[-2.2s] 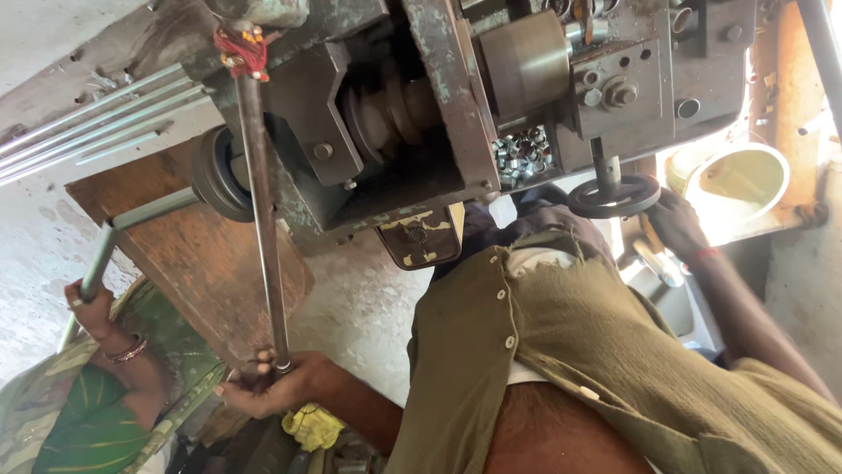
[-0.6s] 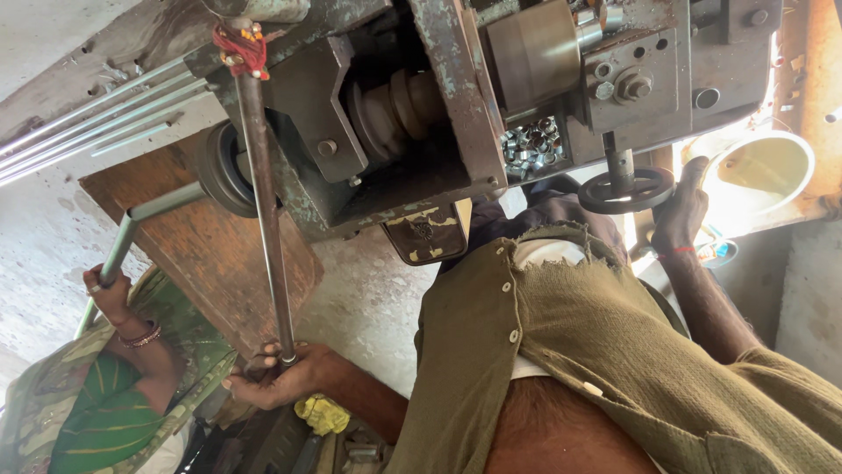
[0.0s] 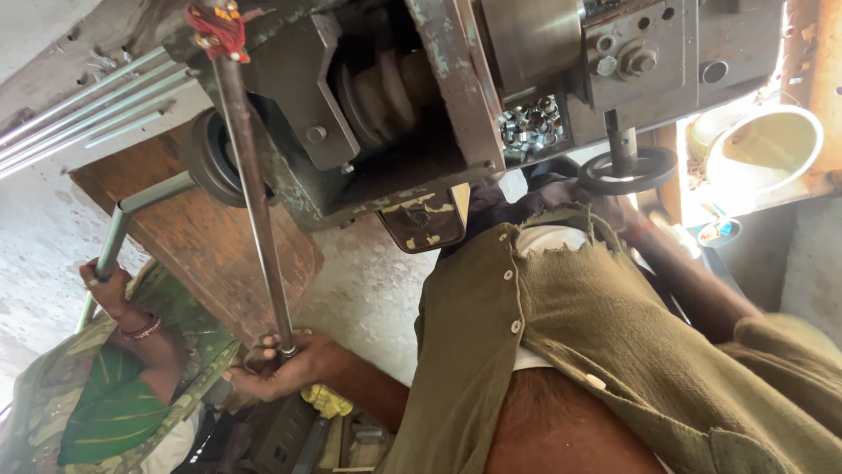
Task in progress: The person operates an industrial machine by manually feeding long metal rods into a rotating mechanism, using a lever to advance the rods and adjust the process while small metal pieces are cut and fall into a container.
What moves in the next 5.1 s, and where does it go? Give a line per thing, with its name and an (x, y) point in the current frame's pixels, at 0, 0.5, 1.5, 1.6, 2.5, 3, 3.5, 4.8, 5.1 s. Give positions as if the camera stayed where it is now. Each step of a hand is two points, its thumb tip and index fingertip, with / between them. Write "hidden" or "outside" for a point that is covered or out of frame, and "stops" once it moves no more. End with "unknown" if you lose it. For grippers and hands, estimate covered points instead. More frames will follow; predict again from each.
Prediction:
long steel lever with red cloth: (257, 200) (271, 206) (263, 207) (264, 206) (268, 207) (280, 208) (266, 212) (265, 205) (267, 201)
left hand: (274, 341)/(245, 366) (283, 341)/(250, 376) (228, 375)/(238, 357) (265, 343)/(243, 363) (272, 341)/(246, 362) (297, 341)/(267, 369) (240, 381)/(234, 362) (241, 371)/(248, 352) (265, 345)/(238, 364)
right hand: (589, 178)/(584, 173) (593, 190)/(589, 185) (699, 161)/(652, 167) (713, 149)/(654, 163) (609, 181)/(615, 180) (614, 178)/(614, 165) (647, 193)/(634, 192) (692, 155)/(656, 174) (608, 167)/(604, 164)

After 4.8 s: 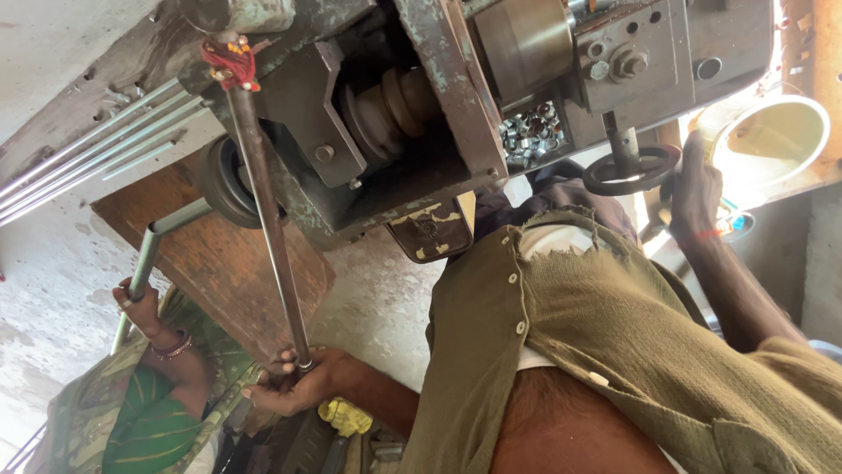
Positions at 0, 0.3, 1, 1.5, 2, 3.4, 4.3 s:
left hand: (253, 389)/(259, 369) (274, 362)/(249, 382) (285, 356)/(253, 391) (268, 359)/(243, 387) (260, 377)/(239, 378) (284, 373)/(255, 395) (263, 383)/(243, 379)
right hand: (691, 152)/(656, 173) (607, 168)/(603, 165) (606, 192)/(602, 170) (601, 193)/(595, 190) (731, 144)/(658, 161) (612, 214)/(607, 174) (722, 145)/(659, 158)

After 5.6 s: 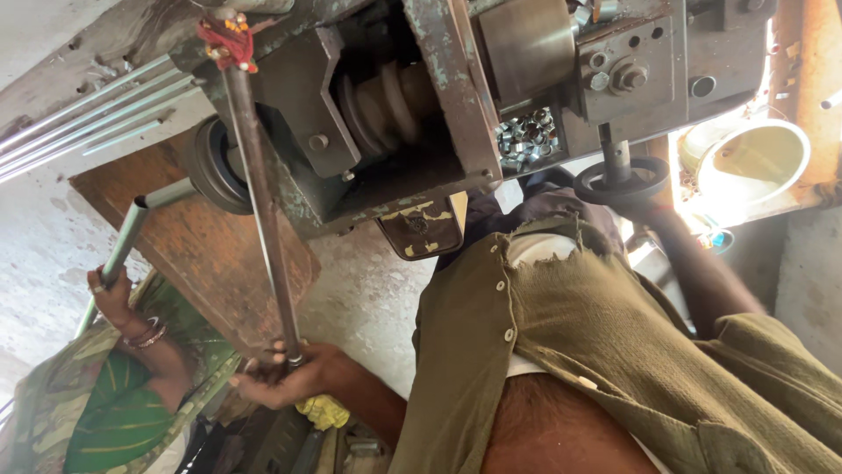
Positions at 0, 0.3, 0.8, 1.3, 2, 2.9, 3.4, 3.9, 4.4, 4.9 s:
left hand: (263, 360)/(242, 376) (241, 385)/(253, 365) (254, 353)/(230, 374) (228, 383)/(248, 370) (255, 349)/(228, 372) (227, 387)/(246, 369) (234, 387)/(248, 366) (231, 383)/(249, 363) (270, 348)/(239, 375) (258, 344)/(231, 374)
right hand: (598, 191)/(616, 185) (583, 199)/(591, 195) (588, 208)/(585, 199) (711, 159)/(646, 176) (589, 193)/(581, 196) (585, 219)/(586, 186) (631, 193)/(613, 208) (714, 161)/(655, 174) (643, 194)/(623, 200) (604, 217)/(590, 213)

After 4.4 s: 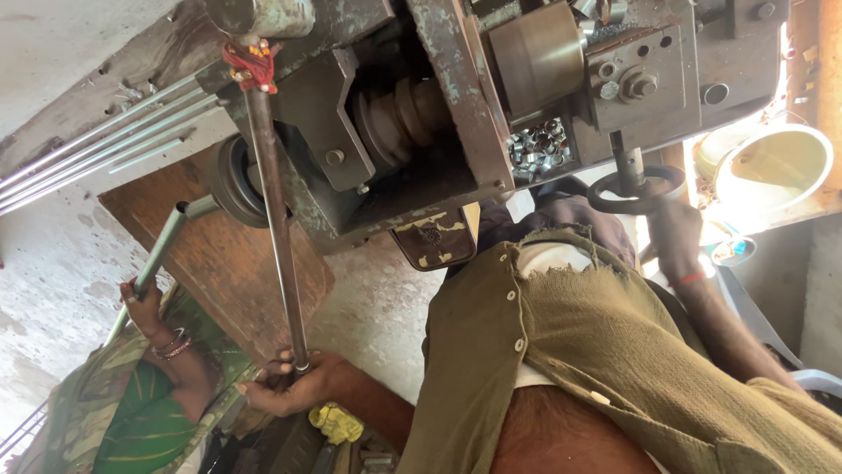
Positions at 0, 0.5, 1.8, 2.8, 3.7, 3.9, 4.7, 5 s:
long steel lever with red cloth: (278, 225) (281, 222) (280, 226) (283, 224) (280, 230) (282, 232) (282, 223) (291, 210)
left hand: (282, 358)/(253, 384) (271, 353)/(245, 383) (246, 392)/(268, 378) (274, 358)/(246, 381) (244, 397)/(271, 380) (244, 394)/(269, 382) (284, 358)/(264, 374) (255, 377)/(266, 363)
right hand: (654, 203)/(634, 209) (614, 226)/(600, 222) (724, 167)/(663, 177) (646, 212)/(630, 217) (628, 197)/(626, 187) (610, 241)/(629, 213) (663, 190)/(644, 197) (627, 198)/(626, 189)

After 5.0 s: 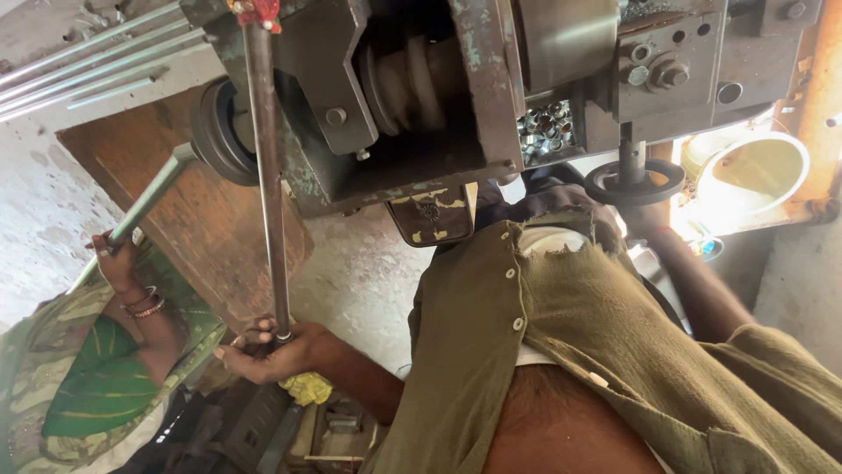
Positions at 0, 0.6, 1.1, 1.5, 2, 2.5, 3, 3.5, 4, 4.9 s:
long steel lever with red cloth: (268, 182) (263, 199) (253, 198) (259, 201) (255, 198) (255, 198) (270, 199) (263, 204) (263, 204) (283, 175)
black handwheel: (634, 182) (621, 181) (618, 178) (623, 177) (623, 177) (620, 177) (616, 181) (628, 179) (626, 181) (641, 185)
left hand: (228, 357)/(239, 342) (241, 363)/(249, 353) (216, 374)/(235, 354) (220, 372)/(241, 359) (231, 360)/(238, 350) (234, 364)/(220, 355) (240, 372)/(267, 357) (222, 375)/(248, 362) (228, 370)/(250, 356) (266, 317)/(239, 333)
right hand: (612, 185)/(611, 176) (595, 190)/(590, 180) (593, 192)/(596, 189) (711, 154)/(647, 164) (713, 145)/(649, 162) (619, 179)/(619, 173) (599, 179)/(596, 175) (647, 183)/(642, 161) (707, 158)/(652, 165) (632, 182)/(643, 161)

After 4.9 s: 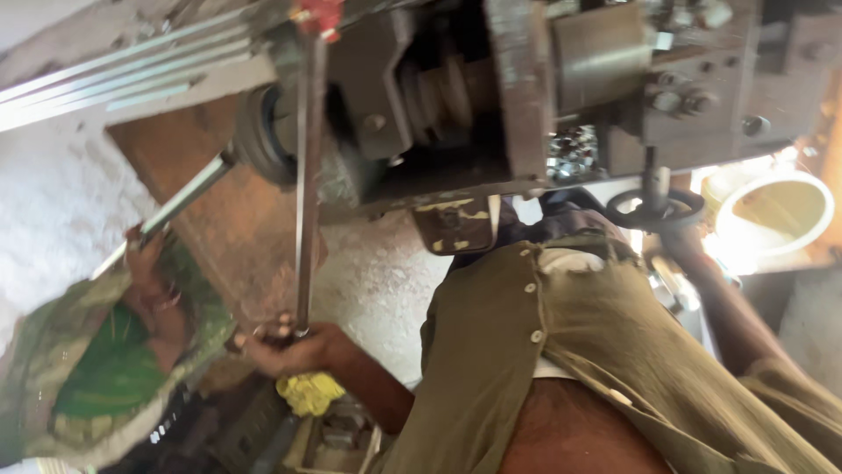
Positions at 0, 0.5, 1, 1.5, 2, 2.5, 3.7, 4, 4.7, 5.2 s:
long steel lever with red cloth: (308, 182) (336, 164) (292, 234) (286, 229) (291, 213) stops
black handwheel: (655, 209) (657, 206) (628, 183) (640, 189) (649, 201) stops
left hand: (282, 318)/(254, 334) (261, 340)/(284, 322) (261, 403)/(274, 381) (246, 391)/(268, 375) (241, 372)/(261, 358) (284, 337)/(256, 356) (251, 371)/(265, 350) (231, 375)/(251, 353) (238, 367)/(264, 356) (238, 366)/(266, 357)
right hand: (646, 207)/(657, 186) (670, 196)/(664, 197) (573, 191)/(580, 197) (655, 193)/(651, 180) (738, 187)/(674, 188) (741, 178)/(668, 190) (605, 214)/(613, 215) (656, 213)/(643, 207) (729, 183)/(666, 195) (685, 197)/(656, 212)

